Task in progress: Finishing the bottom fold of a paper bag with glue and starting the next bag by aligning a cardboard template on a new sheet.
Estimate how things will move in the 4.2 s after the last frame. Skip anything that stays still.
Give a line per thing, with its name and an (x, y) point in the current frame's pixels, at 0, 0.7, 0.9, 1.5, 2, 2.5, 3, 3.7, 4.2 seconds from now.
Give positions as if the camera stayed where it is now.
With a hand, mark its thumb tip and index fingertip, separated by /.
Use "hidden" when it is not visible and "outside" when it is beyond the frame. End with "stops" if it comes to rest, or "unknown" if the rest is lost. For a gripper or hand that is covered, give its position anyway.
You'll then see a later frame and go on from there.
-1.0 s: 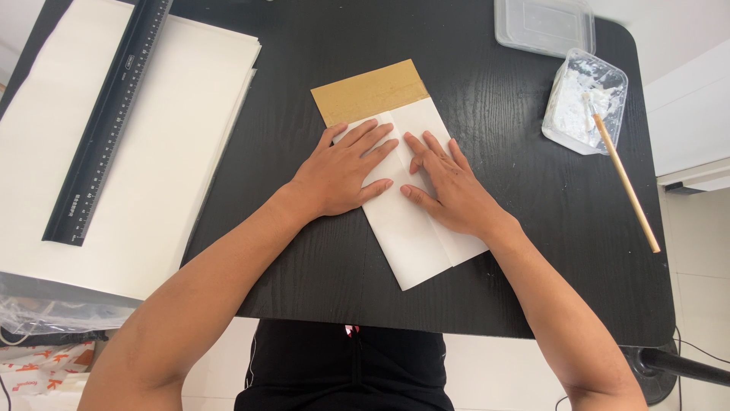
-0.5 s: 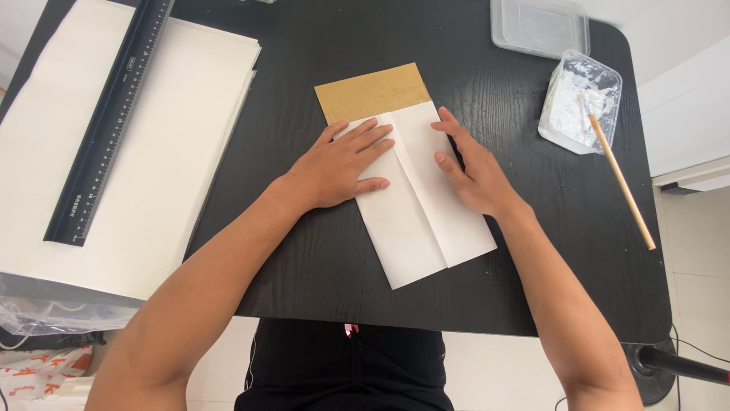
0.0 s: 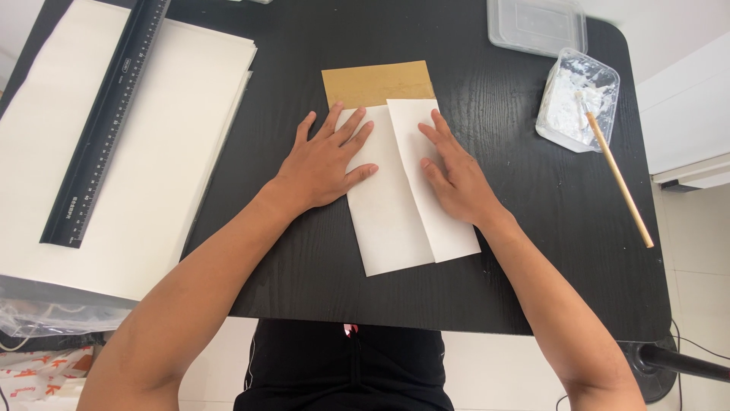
left hand: (378, 168)/(370, 128) (378, 163)/(376, 129) (378, 163)/(378, 130) (378, 163)/(383, 133) (379, 164)/(383, 133) (379, 166)/(383, 135) (378, 170)/(387, 146) (331, 269)/(353, 252) (330, 200)/(346, 179)
right hand: (424, 160)/(418, 128) (443, 158)/(428, 125) (428, 158)/(419, 122) (408, 165)/(402, 131) (394, 159)/(390, 123) (401, 152)/(399, 118) (388, 157)/(382, 123) stops

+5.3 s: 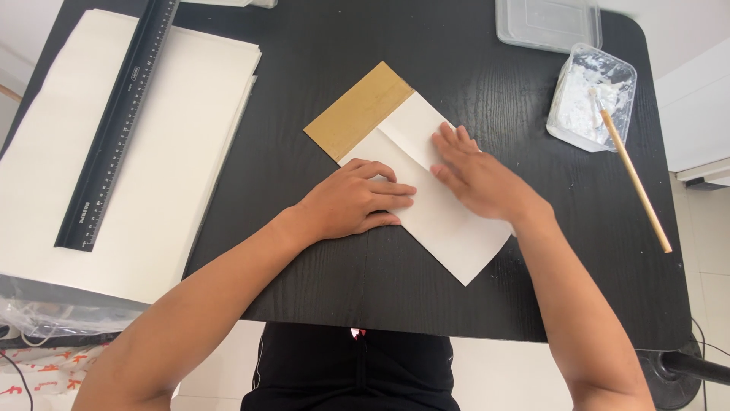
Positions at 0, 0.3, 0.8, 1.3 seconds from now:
left hand: (400, 224)/(412, 204) (403, 226)/(405, 194) (414, 226)/(418, 153) (412, 224)/(409, 160)
right hand: (436, 171)/(433, 138) (407, 193)/(408, 156) (413, 204)/(390, 174) (409, 155)/(441, 127)

